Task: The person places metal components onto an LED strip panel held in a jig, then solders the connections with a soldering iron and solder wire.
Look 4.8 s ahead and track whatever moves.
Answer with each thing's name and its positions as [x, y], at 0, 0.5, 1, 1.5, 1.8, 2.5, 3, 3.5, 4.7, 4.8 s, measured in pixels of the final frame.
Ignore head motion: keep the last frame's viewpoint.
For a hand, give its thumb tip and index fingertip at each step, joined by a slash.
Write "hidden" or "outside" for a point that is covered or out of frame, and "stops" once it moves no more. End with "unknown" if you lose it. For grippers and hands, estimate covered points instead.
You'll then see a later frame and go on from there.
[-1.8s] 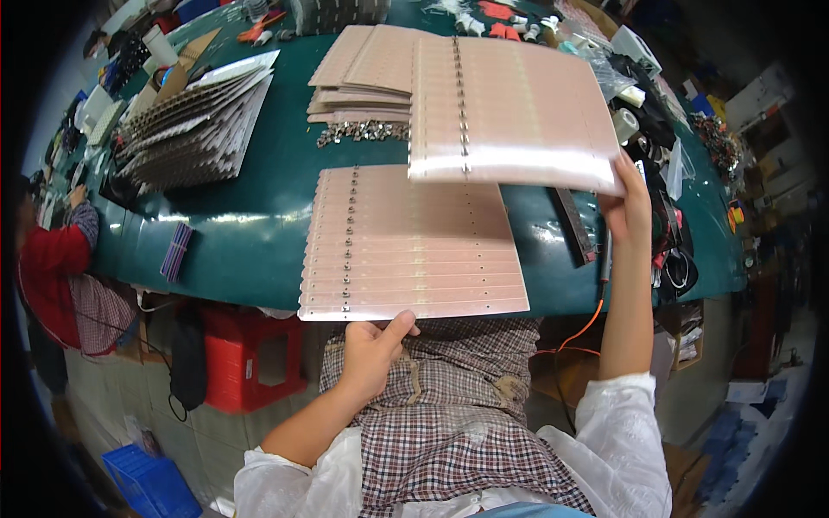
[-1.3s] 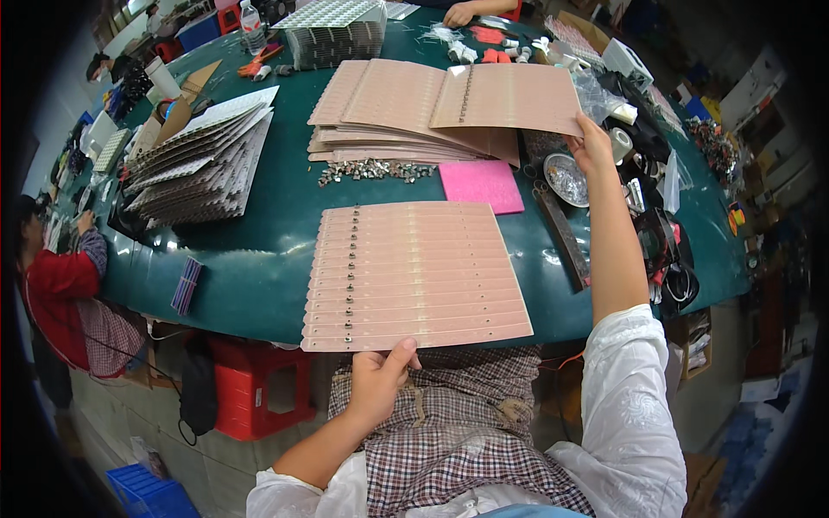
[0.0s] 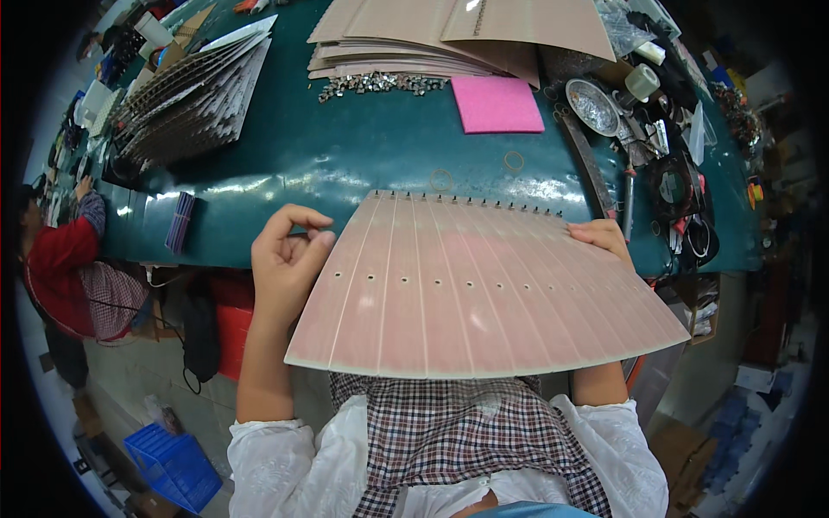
pink-backed LED strip panel: [473, 275] [470, 303] [470, 312] [468, 312] [468, 312] [465, 312] [463, 312] [464, 312] [474, 307] [476, 308]
left hand: [330, 231]/[332, 225] [370, 255]/[363, 230] [364, 261]/[356, 234] [358, 266]/[354, 236] [360, 264]/[352, 234] [350, 272]/[348, 235] [351, 271]/[347, 235] [353, 267]/[348, 234] [370, 222]/[380, 195] [377, 222]/[387, 196]
right hand: [565, 257]/[574, 234] [563, 255]/[575, 232] [555, 240]/[558, 216] [559, 239]/[557, 220] [558, 239]/[558, 217] [558, 238]/[558, 219] [556, 239]/[555, 219] [563, 245]/[572, 223] [576, 266]/[585, 246] [577, 266]/[586, 246]

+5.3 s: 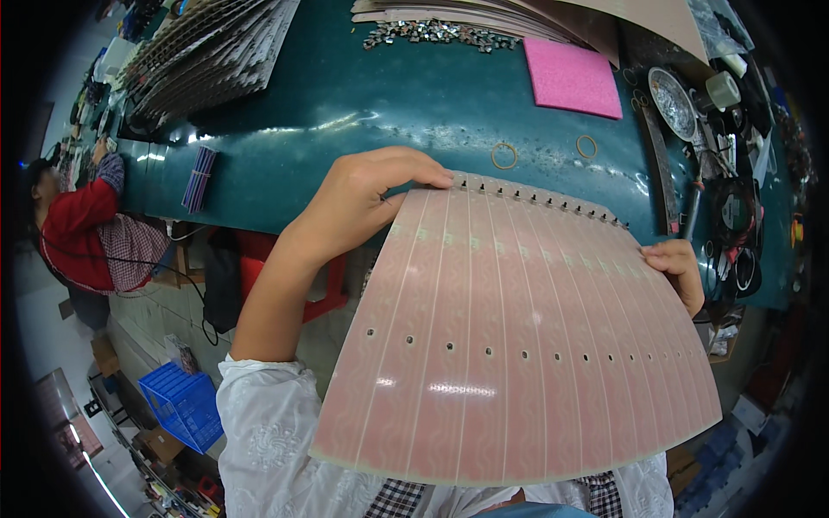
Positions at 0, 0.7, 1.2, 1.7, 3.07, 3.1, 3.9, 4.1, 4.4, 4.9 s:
pink-backed LED strip panel: [522, 312] [523, 310] [521, 312] [517, 314] [513, 329] [513, 329] [512, 324] [512, 321] [509, 319] [533, 284]
left hand: [431, 199]/[445, 179] [439, 196]/[458, 172] [442, 204]/[462, 180] [440, 206]/[463, 179] [506, 197]/[494, 186] [505, 198]/[494, 186] [511, 165]/[491, 158] [521, 168]/[502, 158] [465, 157]/[459, 146] [385, 195]/[396, 172]
right hand: [634, 281]/[650, 261] [637, 279]/[651, 257] [638, 274]/[648, 257] [636, 274]/[647, 257] [629, 285]/[646, 261] [629, 284]/[646, 261] [629, 280]/[645, 259] [629, 278]/[644, 259] [626, 277]/[643, 262] [648, 242]/[656, 228]

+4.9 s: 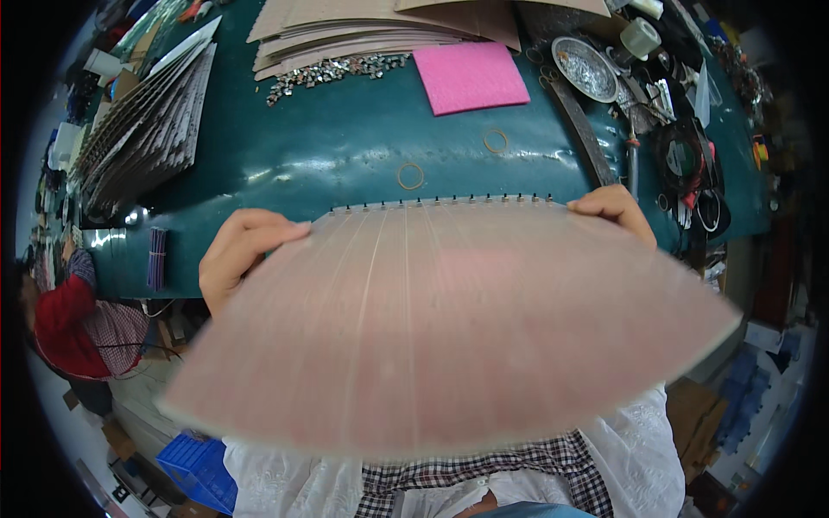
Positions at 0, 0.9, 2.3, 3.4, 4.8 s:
pink-backed LED strip panel: [447, 298] [443, 163] stops
gray soldering iron with orange cord: [633, 158] [633, 158] [633, 158] [650, 184] [669, 184]
thin silver solder wire: hidden hidden [497, 318] [502, 259] [494, 267]
left hand: [298, 249]/[298, 228] [355, 174]/[345, 163] [479, 322]/[478, 333] [510, 257]/[511, 253] [506, 266]/[505, 260]
right hand: [573, 221]/[579, 205] [525, 166]/[538, 156] [516, 320]/[517, 313] [639, 164]/[650, 158] [659, 172]/[664, 170]

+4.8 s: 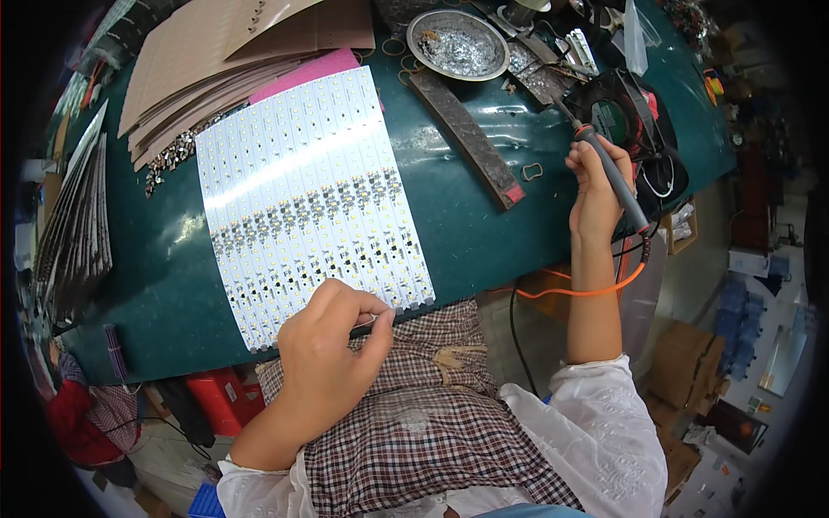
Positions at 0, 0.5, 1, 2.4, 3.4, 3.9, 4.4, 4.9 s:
gray soldering iron with orange cord: [601, 155] [601, 159] [602, 156] [534, 296] [522, 285] stops
thin silver solder wire: [367, 322] [365, 325] [365, 324] [415, 260] stops
left hand: [383, 317]/[376, 314] [383, 317]/[374, 315] [382, 317]/[373, 316] [401, 274]/[402, 266] stops
right hand: [587, 142]/[594, 138] [598, 141]/[589, 147] [601, 139]/[597, 145] [506, 283]/[527, 279] [495, 271]/[516, 270] stops

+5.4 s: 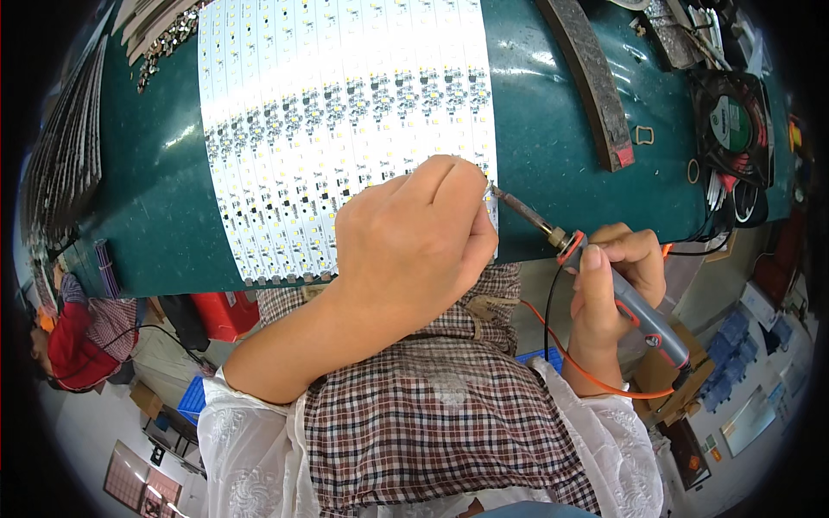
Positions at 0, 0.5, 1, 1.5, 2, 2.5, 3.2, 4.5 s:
gray soldering iron with orange cord: [602, 273] [602, 273] [607, 283] [588, 273] [588, 276] [587, 276] [571, 275] [562, 275]
thin silver solder wire: [488, 192] [489, 191] [477, 191] [465, 190] [468, 191] [469, 190] [445, 194] [419, 197]
left hand: [453, 211]/[462, 204] [454, 211]/[464, 201] [436, 213]/[441, 206] [434, 210]/[440, 204] [434, 211]/[440, 208] [434, 210]/[442, 207] [418, 208]/[423, 204] [406, 212]/[396, 204]
right hand: [582, 248]/[603, 256] [581, 249]/[603, 257] [587, 259]/[610, 264] [560, 250]/[586, 254] [558, 252]/[585, 256] [564, 253]/[588, 258] [541, 252]/[568, 252] [533, 258]/[561, 254]

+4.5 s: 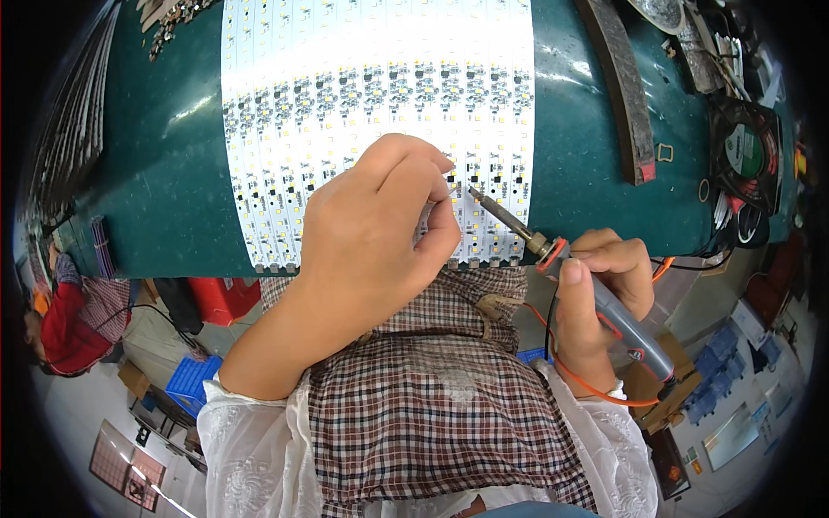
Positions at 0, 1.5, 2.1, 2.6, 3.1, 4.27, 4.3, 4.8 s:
gray soldering iron with orange cord: [584, 281] [568, 282] [558, 283] [558, 284] [543, 278] [552, 279] [549, 280] [538, 282]
thin silver solder wire: [452, 192] [434, 192] [435, 187] [425, 202] [411, 192] [375, 214] [373, 212] [388, 196]
left hand: [436, 206]/[430, 197] [417, 200]/[412, 196] [418, 201]/[417, 196] [419, 205]/[420, 198] [395, 204]/[390, 198] [380, 207]/[379, 202] [375, 209]/[374, 203] [371, 205]/[368, 202]
right hand: [558, 262]/[585, 260] [537, 264]/[568, 258] [524, 264]/[555, 258] [530, 263]/[557, 260] [511, 264]/[544, 257] [519, 264]/[551, 257] [518, 265]/[549, 258] [507, 268]/[539, 259]

